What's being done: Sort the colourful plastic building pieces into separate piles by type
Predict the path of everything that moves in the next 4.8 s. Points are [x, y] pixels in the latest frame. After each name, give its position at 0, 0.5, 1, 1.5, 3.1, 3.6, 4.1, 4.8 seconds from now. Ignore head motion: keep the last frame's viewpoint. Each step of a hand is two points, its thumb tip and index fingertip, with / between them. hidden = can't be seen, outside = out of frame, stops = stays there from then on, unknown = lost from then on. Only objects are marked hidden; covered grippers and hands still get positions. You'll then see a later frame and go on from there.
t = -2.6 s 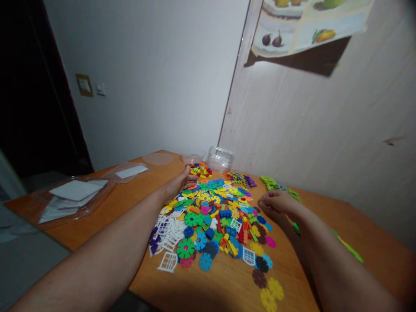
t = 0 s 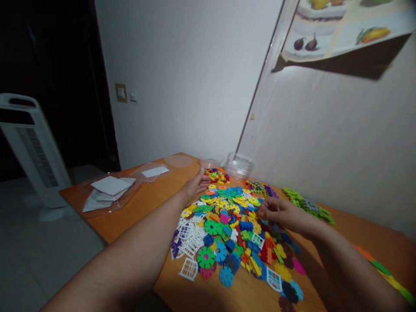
left hand: [203, 168]/[212, 179] [199, 167]/[210, 177] [200, 167]/[210, 177] [201, 168]/[211, 179] [204, 169]/[212, 181] [204, 169]/[212, 181] [204, 170]/[213, 181] [211, 174]/[216, 180]

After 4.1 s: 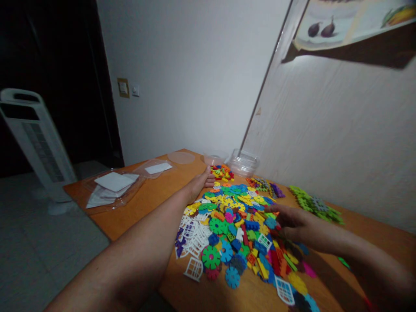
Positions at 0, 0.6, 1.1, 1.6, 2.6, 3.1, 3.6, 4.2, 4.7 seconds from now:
left hand: [208, 166]/[217, 178] [215, 171]/[220, 177] [214, 172]/[218, 182] [216, 172]/[220, 181] [215, 171]/[219, 184] [215, 170]/[220, 184] [212, 169]/[218, 180] [212, 169]/[219, 181] [216, 172]/[221, 184]
right hand: [277, 233]/[265, 216] [237, 179]/[240, 175] unknown

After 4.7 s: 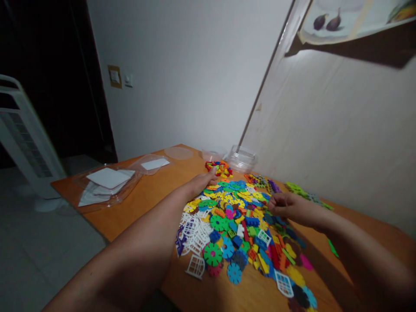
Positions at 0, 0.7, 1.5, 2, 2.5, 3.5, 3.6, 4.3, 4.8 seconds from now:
right hand: [268, 213]/[274, 212] [274, 231]/[271, 227] [255, 198]/[260, 200] [221, 161]/[221, 163] [232, 167]/[239, 168] [310, 226]/[311, 227] [312, 225]/[314, 227] [285, 228]/[289, 235] [281, 218]/[278, 221]

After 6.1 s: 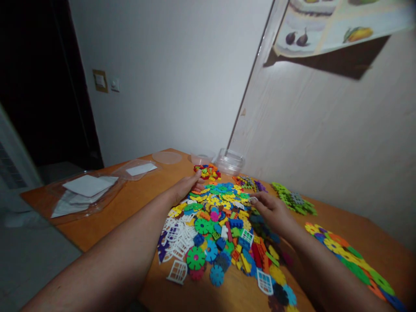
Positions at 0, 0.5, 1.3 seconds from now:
small white window-frame piece: [252, 199] [263, 205] [282, 214]

